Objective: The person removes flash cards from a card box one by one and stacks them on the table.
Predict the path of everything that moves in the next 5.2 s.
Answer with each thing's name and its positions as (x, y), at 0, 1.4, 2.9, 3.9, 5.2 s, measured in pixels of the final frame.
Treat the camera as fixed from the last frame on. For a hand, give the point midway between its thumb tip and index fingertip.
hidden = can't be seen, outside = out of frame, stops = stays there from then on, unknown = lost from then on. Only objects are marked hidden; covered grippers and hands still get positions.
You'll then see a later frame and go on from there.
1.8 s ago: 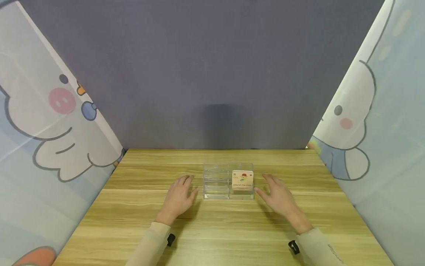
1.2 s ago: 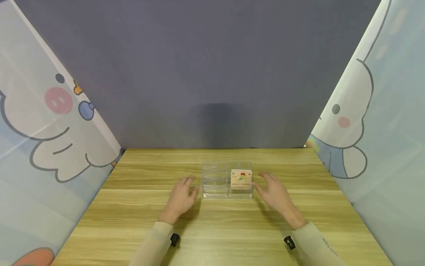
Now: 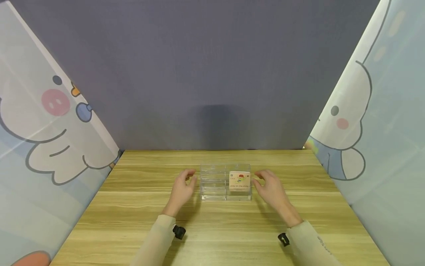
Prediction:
left hand: (194, 176) (200, 169) stops

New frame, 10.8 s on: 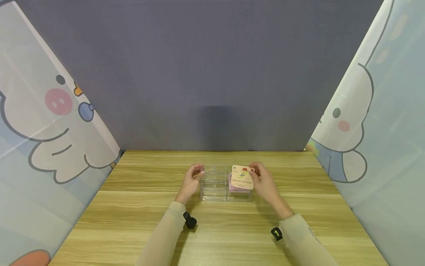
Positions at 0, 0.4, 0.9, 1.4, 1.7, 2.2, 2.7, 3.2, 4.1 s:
yellow 'play on the slide' flash card: (242, 177) (243, 179) (244, 180) (245, 183) (245, 185) (245, 189) (245, 193) (245, 198) (244, 205)
right hand: (251, 172) (252, 173) (252, 174) (252, 177) (252, 179) (253, 183) (252, 187) (253, 192) (250, 198)

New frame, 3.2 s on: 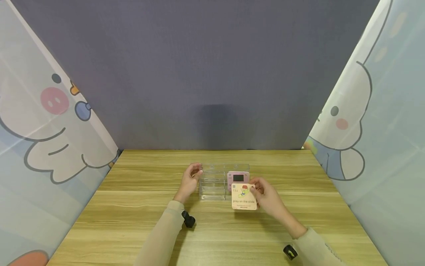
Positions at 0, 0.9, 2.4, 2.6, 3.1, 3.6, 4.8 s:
yellow 'play on the slide' flash card: (244, 197) (243, 204) (242, 216) stops
right hand: (251, 191) (248, 197) (247, 210) (247, 212) (246, 213) (245, 215) (246, 208)

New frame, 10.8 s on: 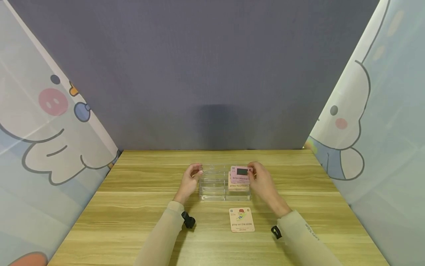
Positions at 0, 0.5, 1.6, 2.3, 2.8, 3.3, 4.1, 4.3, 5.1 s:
pink 'blackboard' flash card: (241, 176) (242, 174) (243, 178) (241, 181) (242, 182) (241, 185) (242, 194) (242, 195) (242, 202)
right hand: (249, 172) (250, 171) (251, 173) (250, 176) (250, 177) (250, 180) (249, 188) (249, 190) (249, 196)

